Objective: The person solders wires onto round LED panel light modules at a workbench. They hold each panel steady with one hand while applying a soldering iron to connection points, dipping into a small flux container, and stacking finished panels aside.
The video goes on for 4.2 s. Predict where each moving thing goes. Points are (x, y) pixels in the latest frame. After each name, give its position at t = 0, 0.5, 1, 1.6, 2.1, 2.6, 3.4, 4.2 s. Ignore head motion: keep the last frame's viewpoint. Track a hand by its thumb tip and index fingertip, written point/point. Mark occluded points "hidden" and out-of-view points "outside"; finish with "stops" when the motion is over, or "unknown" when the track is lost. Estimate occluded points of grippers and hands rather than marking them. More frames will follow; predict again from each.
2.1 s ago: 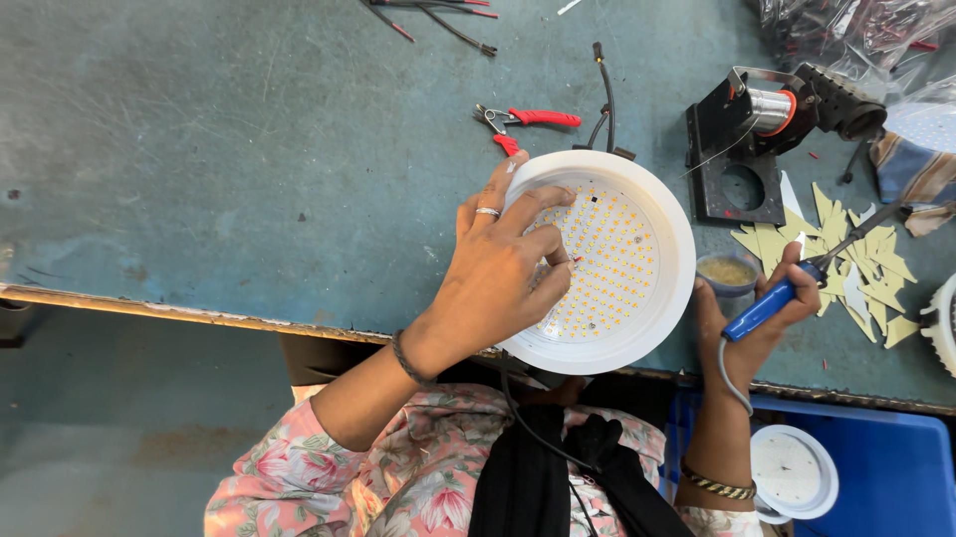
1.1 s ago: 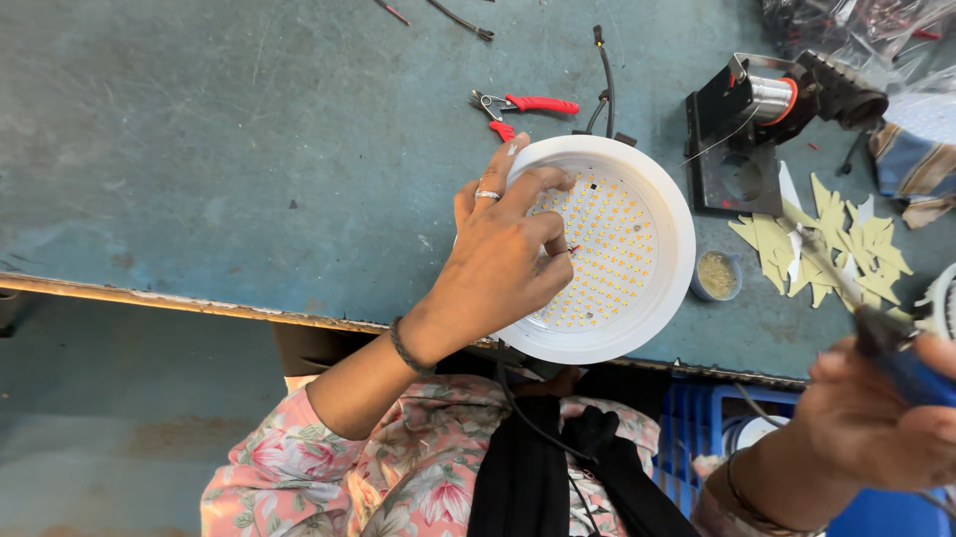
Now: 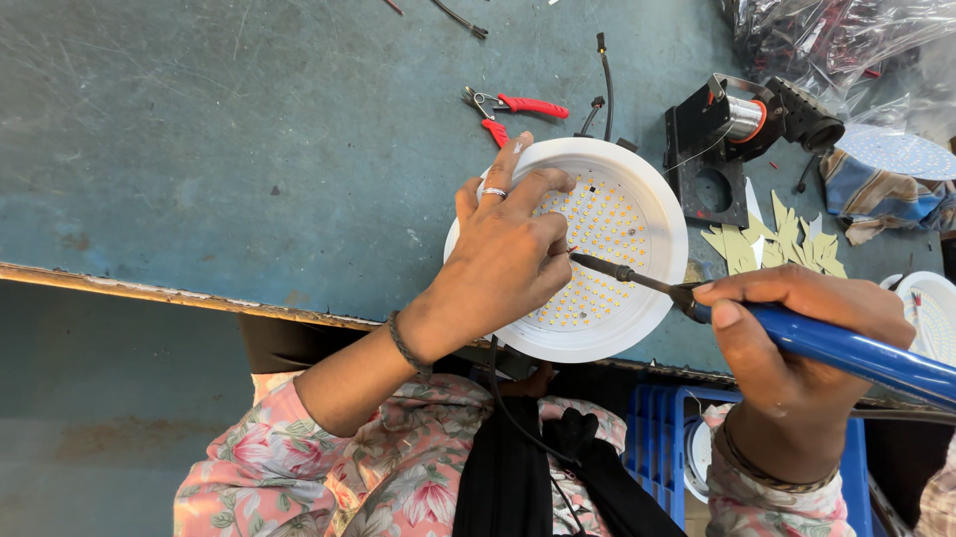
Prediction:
blue soldering iron: (732, 310) (749, 318) (732, 301) (742, 290) (864, 319) (689, 297) hidden (654, 305)
round white LED panel: (577, 251) (575, 251) (577, 250) (579, 250) (577, 252) (545, 245) outside hidden
left hand: (554, 256)/(546, 260) (556, 259)/(546, 264) (557, 259)/(548, 262) (562, 258)/(553, 260) (558, 259)/(549, 260) (513, 158)/(508, 121) outside (280, 238)/(256, 214)
right hand: (716, 298)/(721, 282) (747, 301)/(744, 289) (720, 287)/(719, 275) (742, 277)/(733, 269) (914, 359)/(896, 335) (636, 316)/(689, 298) (662, 279)/(693, 256) (593, 320)/(647, 296)

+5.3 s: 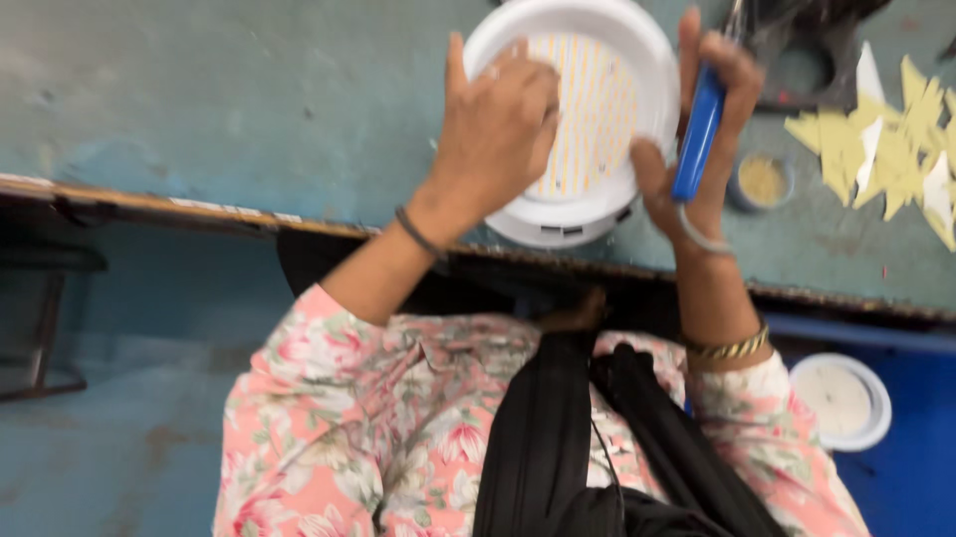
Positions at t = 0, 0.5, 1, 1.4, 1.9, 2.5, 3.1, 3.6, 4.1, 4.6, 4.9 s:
blue soldering iron: (715, 82) (720, 89) (757, 77) (756, 107) (735, 77) (715, 105) (726, 121) (723, 126) (721, 129) (720, 133) (722, 140)
round white LED panel: (571, 107) (575, 118) (580, 137) (598, 133) (592, 136) (581, 159) (581, 164) stops
left hand: (551, 113)/(550, 93) (552, 108)/(561, 105) (583, 122)/(585, 118) (586, 119)/(589, 107) (556, 141)/(569, 120) (547, 182)/(551, 171) (549, 182)/(556, 166) (542, 190)/(544, 181) (538, 205)/(558, 194) (535, 207)/(559, 177) (532, 197)/(553, 182)
right hand: (630, 141)/(703, 52) (665, 112)/(695, 52) (657, 74)/(665, 71) (669, 153)/(768, 71) (664, 141)/(728, 48) (641, 167)/(711, 99) (640, 180)/(722, 121) (638, 186)/(720, 127) (638, 187)/(718, 128) (637, 191)/(718, 130) (635, 190)/(718, 139)

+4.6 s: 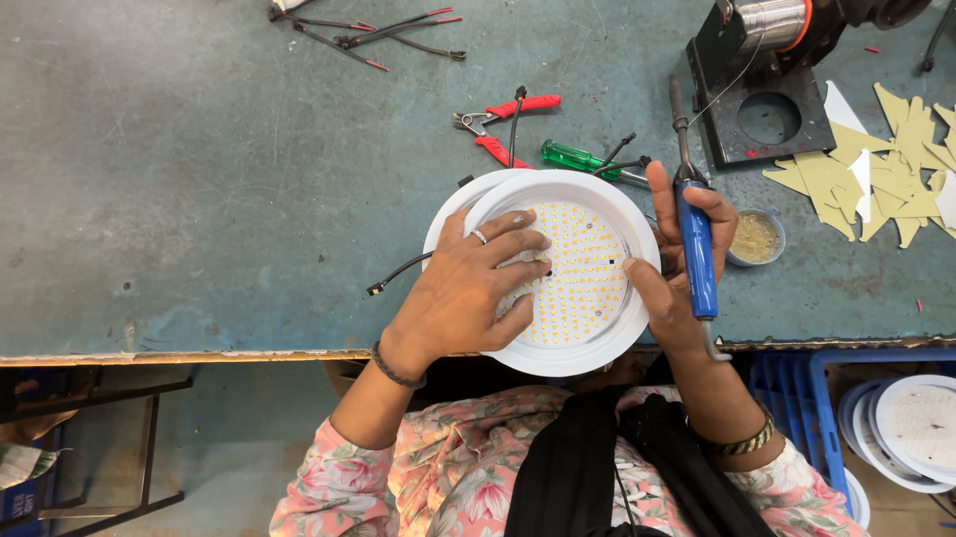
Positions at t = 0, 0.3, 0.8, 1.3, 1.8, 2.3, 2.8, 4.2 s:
blue soldering iron: (692, 201) (695, 209) (693, 218) (701, 219) (703, 222) (703, 226) (704, 226) (740, 287)
round white LED panel: (556, 272) (554, 272) (551, 275) (557, 278) (560, 280) (558, 280) (558, 280) (606, 290)
small round flux container: (754, 237) (754, 237) (754, 237) (754, 237) (754, 237) (754, 237) (754, 237) (645, 302)
left hand: (528, 304)/(545, 273) (523, 297)/(539, 279) (534, 280)/(534, 272) (528, 300)/(539, 294) (551, 298)/(549, 291) (545, 298)/(538, 291) (542, 292)/(534, 288) (585, 293)/(579, 290)
right hand: (627, 265)/(688, 200) (624, 265)/(690, 209) (623, 270)/(688, 218) (624, 272)/(697, 218) (627, 276)/(699, 224) (628, 275)/(701, 228) (628, 272)/(702, 228) (642, 343)/(707, 297)

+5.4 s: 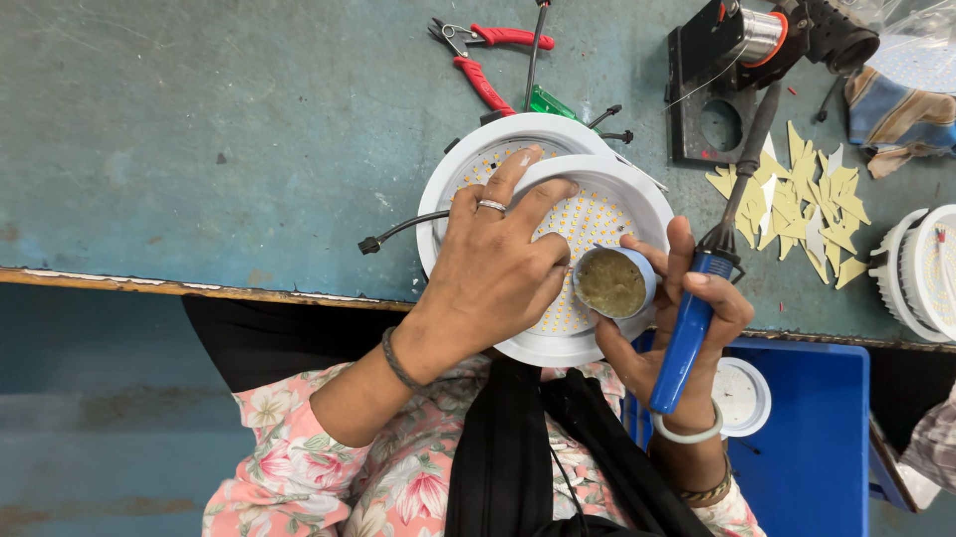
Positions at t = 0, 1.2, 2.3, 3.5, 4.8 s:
blue soldering iron: (707, 279) (767, 288) (732, 285) (744, 280) (765, 338)
round white LED panel: (575, 261) (540, 257) (525, 263) (528, 266) (566, 261)
small round flux container: (614, 282) (698, 241) stops
left hand: (556, 269)/(548, 261) (526, 265)/(521, 256) (511, 269)/(511, 262) (515, 271)/(516, 264) (551, 265)/(542, 257)
right hand: (594, 318)/(683, 288) (695, 277)/(753, 272) (720, 263)/(718, 260) (738, 259)/(732, 256) (784, 336)/(812, 334)

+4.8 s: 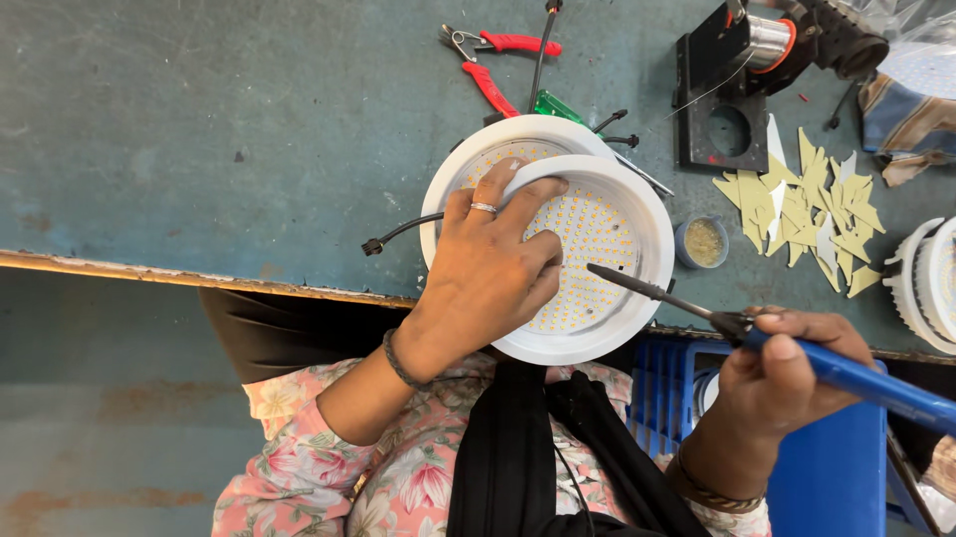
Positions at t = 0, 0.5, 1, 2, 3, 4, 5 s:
blue soldering iron: (769, 340) (734, 356) (746, 367) (747, 361) (703, 253) (654, 309) (679, 286)
round white LED panel: (568, 260) (570, 260) (570, 259) (569, 258) (564, 272) (520, 275) (534, 261)
left hand: (553, 263)/(544, 255) (554, 266)/(544, 255) (554, 263)/(544, 255) (554, 263)/(543, 257) (536, 274)/(554, 241) (518, 306)/(511, 280) (328, 245)/(293, 207)
right hand: (788, 338)/(817, 336) (729, 349)/(792, 340) (748, 357)/(801, 355) (743, 352)/(789, 342) (645, 273)/(699, 251) (579, 304)/(643, 315) (594, 290)/(669, 298)

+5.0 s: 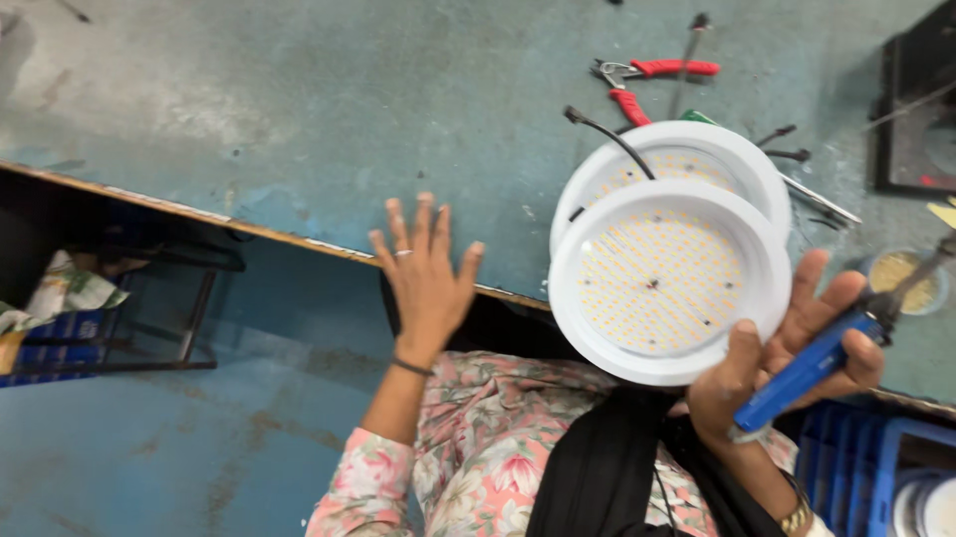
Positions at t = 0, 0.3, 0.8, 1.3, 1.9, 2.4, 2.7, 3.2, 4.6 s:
blue soldering iron: (854, 328) (821, 254) (839, 263) (819, 339) (809, 346) (798, 342) (808, 321) (806, 344) (778, 261)
round white LED panel: (668, 282) (659, 212) (635, 201) (652, 301) (648, 299) (659, 293) (664, 296) (672, 290) (645, 278)
left hand: (478, 251)/(455, 217) (532, 263)/(522, 226) (566, 229)/(524, 165) (512, 234)/(460, 183) (626, 320)/(621, 287) (643, 304)/(646, 293) (654, 308)/(645, 297) (656, 297)/(662, 288) (639, 281)/(634, 279)
right hand: (738, 321)/(835, 338) (724, 248)/(821, 246) (707, 260)/(825, 265) (720, 338)/(802, 337) (710, 340)/(794, 345) (702, 338)/(786, 340) (716, 328)/(778, 324) (734, 330)/(788, 340) (716, 307)/(760, 260)

